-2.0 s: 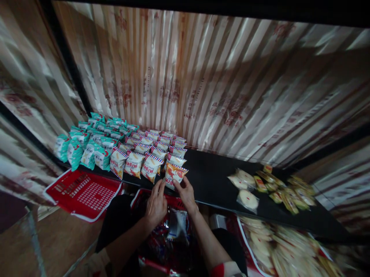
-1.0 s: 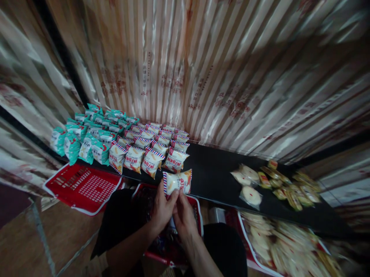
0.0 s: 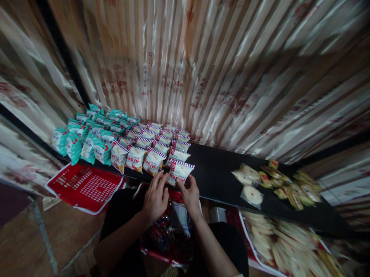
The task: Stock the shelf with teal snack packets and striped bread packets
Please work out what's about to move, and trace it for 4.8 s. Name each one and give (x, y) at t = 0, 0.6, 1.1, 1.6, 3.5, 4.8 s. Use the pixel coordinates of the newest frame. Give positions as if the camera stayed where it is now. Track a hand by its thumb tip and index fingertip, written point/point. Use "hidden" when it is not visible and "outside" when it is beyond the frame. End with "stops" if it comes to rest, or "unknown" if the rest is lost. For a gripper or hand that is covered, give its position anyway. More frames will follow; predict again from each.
striped bread packet: (180, 172) (176, 165) stops
striped bread packet: hidden hidden hidden hidden (173, 207) (185, 201)
left hand: (164, 188)/(168, 174) (163, 192)/(169, 177) (163, 191)/(170, 176) (161, 193)/(169, 177) (164, 214)/(166, 215) (176, 204)/(170, 199)
right hand: (178, 179)/(184, 174) (175, 174)/(183, 167) (187, 173)/(192, 166) (193, 177)/(196, 169) (175, 216)/(177, 204) (189, 211)/(186, 201)

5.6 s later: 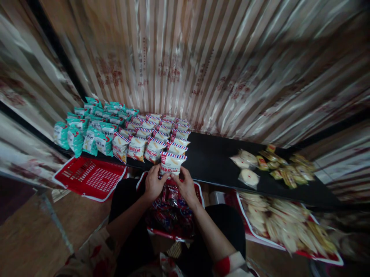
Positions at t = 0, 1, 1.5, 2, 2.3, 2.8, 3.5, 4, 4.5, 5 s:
left hand: (167, 174)/(164, 165) (168, 172)/(169, 168) stops
right hand: (174, 174)/(177, 166) (175, 168)/(179, 164) (172, 170)/(175, 166) (196, 156)/(197, 153) (186, 147)/(187, 142) (188, 135)/(187, 135) (186, 133)/(186, 132) (188, 132)/(188, 132) (187, 132)/(188, 132) (185, 144)/(185, 141)

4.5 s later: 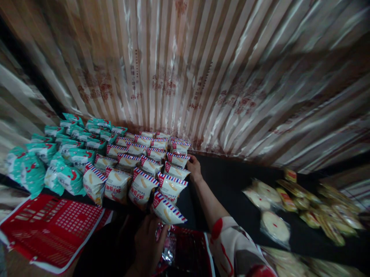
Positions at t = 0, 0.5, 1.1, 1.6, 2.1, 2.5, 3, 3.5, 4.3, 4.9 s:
striped bread packet: (172, 187) (172, 187) (172, 187) (172, 187) (172, 182) (172, 182) (170, 179) stops
striped bread packet: (168, 211) (167, 211) (169, 208) (168, 208) (168, 208) (168, 207) (168, 205) (167, 200) (162, 200) (161, 202)
left hand: (163, 224)/(161, 219) (164, 225)/(161, 223) (164, 223)/(161, 223) (163, 222)/(162, 224) (163, 222)/(162, 222) (163, 222)/(162, 222) (163, 223)/(161, 224) (165, 217)/(162, 220) (163, 224)/(161, 226) (161, 225)/(160, 227)
right hand: (185, 157)/(186, 156) (182, 177)/(182, 170) (181, 175)/(182, 167) (183, 180)/(183, 173) (183, 174)/(183, 173) (190, 183)/(187, 181) (178, 188)/(180, 184) (188, 198)/(186, 193) (168, 218)/(172, 203) (168, 219)/(174, 202)

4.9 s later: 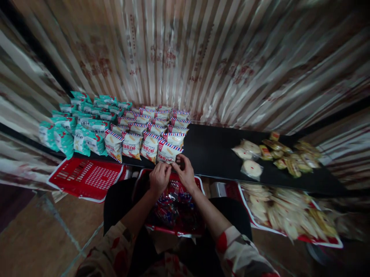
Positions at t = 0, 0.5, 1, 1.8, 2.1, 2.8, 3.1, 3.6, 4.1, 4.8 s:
left hand: (170, 166)/(169, 168) (168, 164)/(167, 164) (171, 166)/(170, 167) (174, 158)/(166, 149) (174, 158)/(168, 148) (173, 157)/(167, 147) (173, 157)/(168, 147) (174, 166)/(165, 155) (182, 194)/(179, 179) (163, 172)/(153, 164)
right hand: (175, 162)/(178, 154) (175, 157)/(175, 149) (203, 165)/(202, 157) (193, 130)/(192, 125) (190, 126)/(186, 123) (193, 120)/(187, 117) (194, 120)/(189, 119) (206, 156)/(203, 153) (201, 182)/(198, 172) (204, 182)/(201, 171)

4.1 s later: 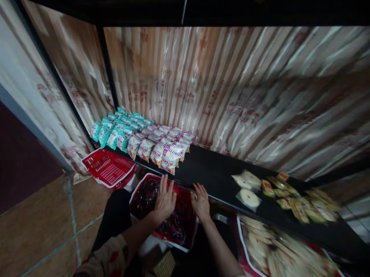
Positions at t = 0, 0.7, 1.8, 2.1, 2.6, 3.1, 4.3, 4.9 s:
left hand: (173, 193)/(174, 181) (163, 175)/(157, 168) (201, 197)/(192, 188) (205, 197)/(193, 189) (205, 197)/(195, 194) (208, 195)/(197, 195) (238, 202)/(239, 199) (252, 203)/(242, 193)
right hand: (192, 192)/(193, 185) (196, 194)/(195, 185) (316, 217)/(279, 199) (333, 256)/(318, 242) unknown

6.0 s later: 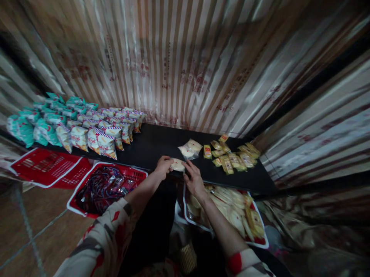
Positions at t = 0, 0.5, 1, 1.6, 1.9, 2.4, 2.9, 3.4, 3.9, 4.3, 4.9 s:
round rice cracker packet: (177, 165) (170, 159) (161, 144) (157, 138) (155, 132) (150, 124) (148, 123) stops
left hand: (173, 162)/(170, 160) (163, 155)/(164, 159) (157, 144)/(157, 144) (152, 141)/(152, 137) (151, 136)/(154, 133) (149, 132)/(150, 127) (149, 131)/(150, 126) (159, 140)/(161, 136) (185, 154)/(186, 148) (186, 154)/(187, 151) (190, 149)/(190, 147)
right hand: (186, 175)/(182, 165) (173, 161)/(173, 162) (163, 144)/(163, 148) (160, 139)/(160, 141) (158, 133)/(158, 134) (154, 126)/(155, 126) (152, 127)/(152, 125) (164, 137)/(162, 134) (190, 156)/(188, 151) (190, 155)/(188, 149) (196, 155)/(194, 152)

